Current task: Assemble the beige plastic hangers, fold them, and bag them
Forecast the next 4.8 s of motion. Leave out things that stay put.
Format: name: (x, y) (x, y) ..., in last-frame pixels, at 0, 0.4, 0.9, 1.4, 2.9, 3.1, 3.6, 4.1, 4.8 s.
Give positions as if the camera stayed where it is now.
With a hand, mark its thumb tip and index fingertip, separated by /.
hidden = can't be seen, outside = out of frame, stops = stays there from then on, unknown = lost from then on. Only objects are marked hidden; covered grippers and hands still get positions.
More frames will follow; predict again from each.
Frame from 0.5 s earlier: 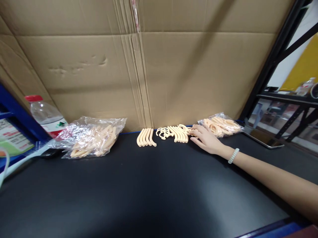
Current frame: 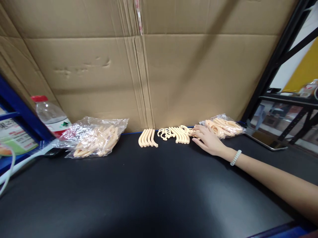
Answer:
beige plastic hanger arm: (141, 138) (141, 138) (141, 138) (141, 138) (141, 138) (141, 138) (134, 142) (140, 141) (149, 146)
beige plastic hanger hook: hidden hidden hidden hidden hidden hidden hidden (182, 130) (164, 127)
right hand: (194, 138)/(191, 137) (194, 139)/(191, 136) (193, 142)/(190, 141) (192, 144)/(189, 144) (186, 136)/(185, 138) (174, 135)/(174, 136) (172, 136)/(173, 138) (180, 132)/(182, 133) (167, 127)/(170, 125)

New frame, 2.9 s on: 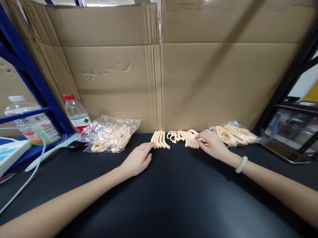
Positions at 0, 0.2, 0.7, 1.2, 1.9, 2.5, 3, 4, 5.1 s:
beige plastic hanger arm: (153, 138) (153, 138) (147, 141) (153, 140) (161, 146) (159, 148) (162, 149) (163, 155) (167, 160)
beige plastic hanger hook: hidden hidden hidden (193, 133) (176, 129) (184, 160) (193, 145) (190, 155) (189, 154)
left hand: (150, 154)/(157, 146) (150, 154)/(156, 147) (153, 154)/(155, 155) (156, 157)/(161, 158) (168, 157)/(162, 156) (173, 157)/(167, 154) (178, 163)/(168, 154) (182, 165)/(173, 162) (186, 169)/(177, 167)
right hand: (197, 139)/(195, 141) (185, 138)/(184, 138) (182, 138)/(183, 141) (191, 135)/(192, 136) (179, 129)/(182, 127) (191, 154)/(184, 155) (191, 148)/(195, 150) (183, 164)/(182, 163) (181, 166)/(185, 167)

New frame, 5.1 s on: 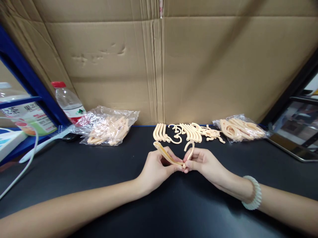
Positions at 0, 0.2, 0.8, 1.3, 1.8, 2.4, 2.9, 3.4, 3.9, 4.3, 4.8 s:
beige plastic hanger arm: (166, 155) (166, 153) (163, 149) (162, 149) (161, 147) (156, 146) (156, 147) (158, 150) stops
beige plastic hanger hook: (190, 149) (191, 149) (187, 145) (179, 144) (180, 143) (178, 141) (180, 141) (176, 149) (177, 149) (175, 157) (183, 148)
beige plastic hanger arm: hidden hidden hidden (183, 129) (185, 129) (195, 136) (187, 131) (192, 139) (194, 142) (193, 143) (192, 140)
left hand: (187, 166)/(177, 163) (188, 168)/(177, 163) (185, 161)/(178, 161) (183, 158)/(181, 158) (183, 157)/(181, 156) (180, 153)/(178, 153) (181, 155)/(177, 153) (182, 160)/(178, 159) (181, 163)/(177, 160) (182, 163)/(178, 162) (182, 163)/(179, 158)
right hand: (181, 163)/(186, 163) (181, 164)/(186, 163) (182, 156)/(181, 159) (189, 140)/(185, 137) (189, 136)/(185, 139) (201, 129)/(197, 129) (189, 147)/(189, 144) (183, 159)/(181, 154) (183, 160)/(181, 156) (182, 161)/(182, 157) (182, 159)/(181, 156)

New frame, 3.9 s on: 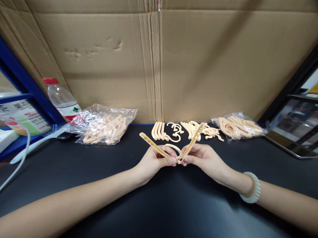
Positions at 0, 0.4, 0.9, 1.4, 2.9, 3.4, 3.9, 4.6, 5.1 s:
beige plastic hanger arm: (157, 147) (157, 149) (157, 148) (157, 147) (152, 147) (164, 163) (164, 154) stops
beige plastic hanger hook: (176, 148) (174, 156) (182, 147) (179, 148) (179, 139) (181, 149) (180, 141) stops
beige plastic hanger arm: (193, 141) (192, 142) (191, 139) (193, 140) (194, 150) (197, 162) (193, 153) stops
left hand: (181, 162)/(176, 159) (181, 162)/(178, 161) (181, 162)/(178, 157) (180, 164)/(177, 160) (171, 146)/(166, 148) (155, 155)/(153, 155) (152, 154)/(158, 154) (150, 152)/(155, 150) (148, 153)/(153, 152)
right hand: (182, 159)/(180, 155) (181, 160)/(181, 156) (181, 157)/(180, 155) (181, 162)/(181, 158) (200, 149)/(200, 145) (209, 162)/(210, 158) (204, 156)/(207, 155) (199, 153)/(204, 152) (199, 152)/(205, 152)

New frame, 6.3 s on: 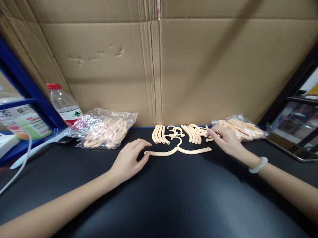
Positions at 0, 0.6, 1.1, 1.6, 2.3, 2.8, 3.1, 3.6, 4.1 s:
beige plastic hanger arm: (154, 134) (154, 134) (154, 134) (153, 134) (147, 132) (157, 147) (155, 154) (155, 162) (159, 165)
beige plastic hanger hook: (172, 135) (172, 135) (170, 135) (167, 133) (195, 140) (189, 139) (185, 141) (183, 145) (182, 147)
left hand: (148, 152)/(151, 147) (147, 151)/(150, 147) (149, 141)/(151, 140) (156, 134)/(154, 131) (149, 134)/(147, 130) (167, 150)/(162, 149) (171, 162)/(163, 158) (172, 163)/(168, 164) (174, 167)/(172, 168)
right hand: (208, 130)/(211, 139) (207, 128)/(210, 137) (171, 136)/(169, 137) (168, 132)/(168, 136) (194, 133)/(186, 134) (182, 146)/(183, 136) (178, 155)/(180, 156) (179, 159)/(178, 161) (176, 162)/(178, 164)

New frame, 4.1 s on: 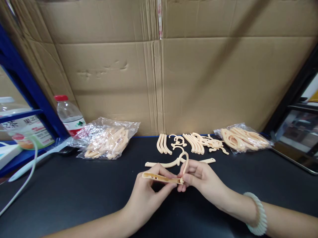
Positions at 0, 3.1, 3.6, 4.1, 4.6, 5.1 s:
beige plastic hanger arm: (161, 178) (150, 163) stops
beige plastic hanger hook: (185, 161) (173, 156) stops
left hand: (177, 181)/(175, 182) (175, 174)/(169, 172) (176, 174)/(170, 172) stops

